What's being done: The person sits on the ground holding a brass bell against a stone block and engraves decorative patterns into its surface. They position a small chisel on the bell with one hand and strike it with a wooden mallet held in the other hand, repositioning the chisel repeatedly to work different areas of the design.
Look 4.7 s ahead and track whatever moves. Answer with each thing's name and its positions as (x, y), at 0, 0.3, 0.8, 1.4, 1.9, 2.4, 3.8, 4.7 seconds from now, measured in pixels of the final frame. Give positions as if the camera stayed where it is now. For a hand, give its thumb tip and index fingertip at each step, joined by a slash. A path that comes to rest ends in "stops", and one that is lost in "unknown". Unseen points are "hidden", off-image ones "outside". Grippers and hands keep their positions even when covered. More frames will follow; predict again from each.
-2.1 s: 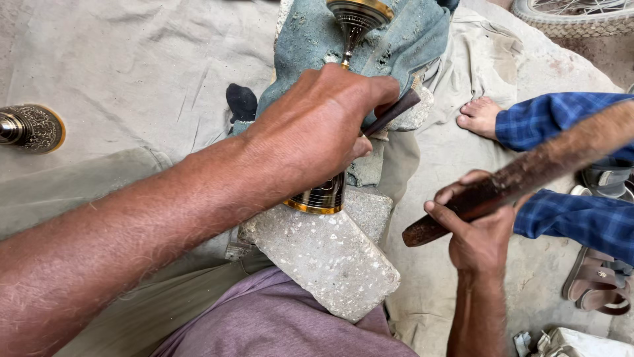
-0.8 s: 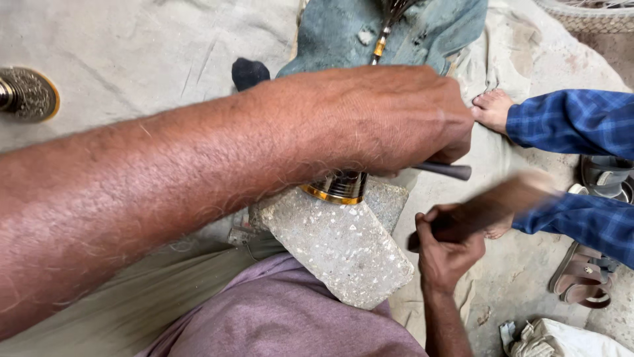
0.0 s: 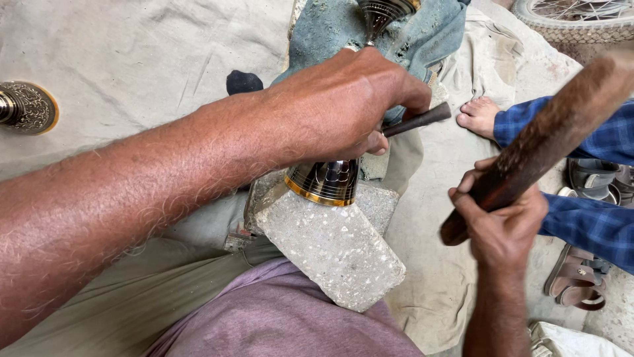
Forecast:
small dark metal chisel: (406, 125) (401, 113) (341, 128) (348, 129) (365, 130) (338, 170) (307, 113) (231, 123)
wooden stick mallet: (535, 149) (482, 99) (440, 52) (558, 169) (529, 148) (424, 233) (532, 66) (507, 1)
left hand: (386, 147)/(421, 105) (381, 142)/(407, 96) (354, 152)/(335, 126) (344, 165)/(347, 119) (349, 148)/(377, 111) (312, 180)/(352, 160) (302, 145)/(305, 101) (261, 145)/(234, 125)
right hand: (456, 192)/(479, 166) (495, 164)/(497, 139) (473, 132)/(499, 88) (509, 154)/(534, 113) (456, 205)/(472, 185) (379, 249)/(395, 243) (466, 168)/(461, 105) (435, 92)/(442, 30)

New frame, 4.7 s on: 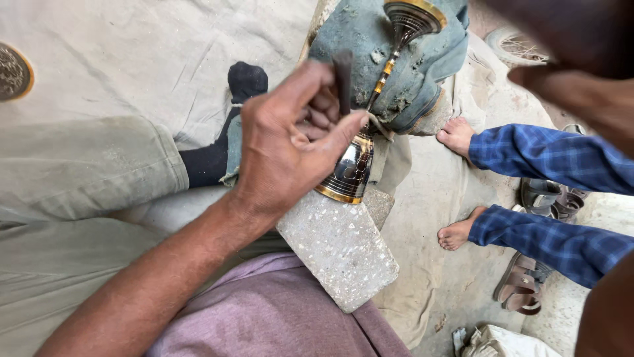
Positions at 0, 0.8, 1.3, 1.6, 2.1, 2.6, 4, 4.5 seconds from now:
small dark metal chisel: (344, 97) (385, 114) (377, 142) (366, 158) (332, 147) (377, 115) (370, 127) (350, 131)
wooden stick mallet: (575, 30) (566, 101) (468, 193) (492, 239) (434, 206) (470, 163) (540, 14) (509, 43)
left hand: (365, 120)/(348, 99) (379, 141)/(393, 93) (358, 161)/(398, 123) (344, 172)/(380, 147) (323, 176)/(342, 138) (379, 150)/(372, 124) (403, 137)/(376, 129) (380, 152)/(348, 145)
right hand: (496, 96)/(514, 46) (494, 154)/(509, 135) (439, 236)/(454, 213) (429, 227)/(447, 225) (395, 254)/(398, 232) (424, 204)/(432, 178) (624, 38)/outside (543, 109)/(543, 36)

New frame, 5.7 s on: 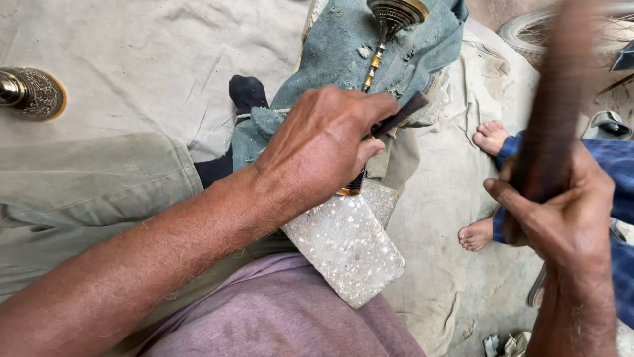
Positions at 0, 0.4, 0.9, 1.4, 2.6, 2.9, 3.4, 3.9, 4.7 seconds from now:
small dark metal chisel: (393, 121) (406, 148) (411, 141) (322, 114) (328, 139) (353, 133) (390, 139) (405, 173) (407, 180)
wooden stick mallet: (550, 119) (487, 168) (493, 220) (569, 111) (403, 87) (530, 72) (551, 128) (502, 200) (451, 214)
left hand: (382, 150)/(390, 117) (386, 157)/(406, 137) (389, 161)/(425, 132) (344, 136)/(328, 120) (352, 150)/(329, 143) (365, 157)/(352, 125) (383, 165)/(386, 136) (381, 180)/(399, 159) (390, 163)/(407, 168)
right hand: (489, 184)/(515, 170) (459, 202)/(476, 190) (426, 211)/(446, 209) (520, 132)/(555, 79) (515, 97)/(490, 67) (525, 108)/(514, 75) (490, 189)/(502, 169) (443, 218)/(458, 214) (407, 227)/(420, 222)

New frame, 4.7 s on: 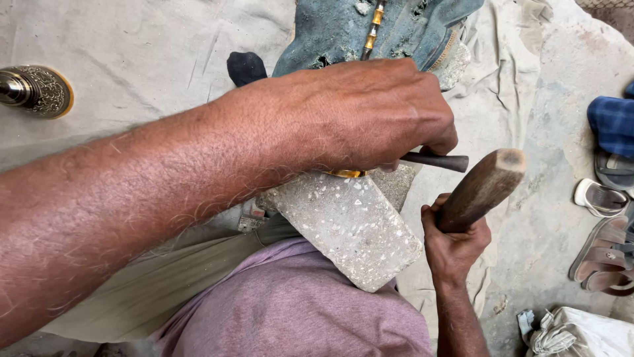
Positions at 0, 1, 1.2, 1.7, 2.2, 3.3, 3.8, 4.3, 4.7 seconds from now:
small dark metal chisel: (421, 159) (371, 103) (359, 105) (383, 104) (412, 116) (406, 108) (416, 142) (410, 137) (397, 113)
wooden stick mallet: (477, 193) (552, 164) (591, 90) (586, 61) (586, 130) (527, 124) (497, 194) (528, 194) (584, 152)
left hand: (401, 140)/(421, 145) (376, 139)/(359, 109) (378, 130)/(353, 106) (388, 133)/(384, 93) (393, 142)/(412, 109) (381, 142)/(400, 111) (381, 148)/(424, 123) (384, 154)/(416, 120) (380, 150)/(409, 98)
right hand: (427, 208)/(441, 203) (478, 177)/(496, 170) (536, 144)/(557, 117) (537, 99)/(543, 80) (513, 172)/(543, 153) (440, 187)/(473, 150) (435, 221)/(455, 211) (455, 215)/(470, 206) (499, 187)/(520, 183)

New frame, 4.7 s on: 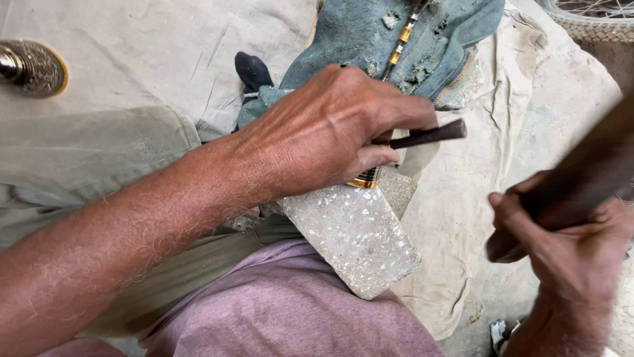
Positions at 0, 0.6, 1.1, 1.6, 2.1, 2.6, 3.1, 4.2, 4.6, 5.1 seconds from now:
small dark metal chisel: (418, 138) (336, 114) (358, 112) (409, 119) (433, 161) (442, 160) (437, 170) (395, 138) hidden hidden
wooden stick mallet: (575, 183) (613, 145) (546, 32) (615, 160) (538, 193) (525, 217) (516, 212) (626, 187) (408, 203) (409, 211)
left hand: (398, 170)/(431, 126) (366, 134)/(334, 125) (381, 138)/(359, 115) (400, 150)/(408, 107) (408, 179)/(433, 149) (426, 162)/(469, 144) (415, 149)/(435, 157) (406, 184)/(423, 127) (309, 271)/(294, 234) unknown
right hand: (495, 207)/(514, 205) (558, 155)/(573, 146) (545, 95)/(559, 68) (535, 169)/(557, 137) (482, 227)/(516, 200) (441, 228)/(468, 213) (446, 213)/(470, 201) (502, 190)/(542, 171) (387, 218)/(394, 200) (390, 221)/(398, 197)

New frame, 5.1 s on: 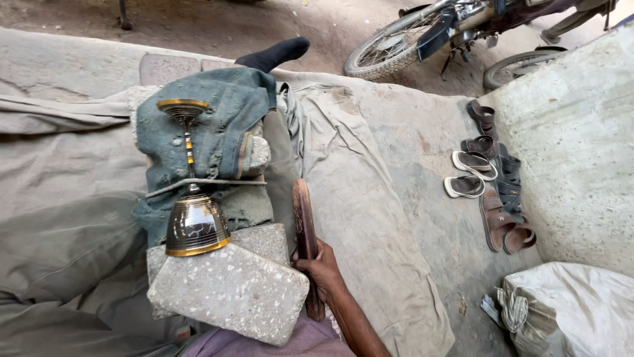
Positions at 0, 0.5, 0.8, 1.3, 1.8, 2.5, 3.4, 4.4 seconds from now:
small dark metal chisel: hidden hidden hidden (327, 239) (154, 183) (149, 192) (183, 175) (224, 192)
wooden stick mallet: (307, 248) (308, 250) (315, 243) (322, 236) (329, 246) (334, 156) (264, 126) (324, 210)
right hand: (296, 264)/(294, 242) (295, 266)/(299, 249) (299, 264)/(303, 242) (308, 257)/(312, 236) (311, 266)/(315, 241) (308, 180)/(314, 155) (300, 148)/(287, 133) (311, 241)/(317, 228)

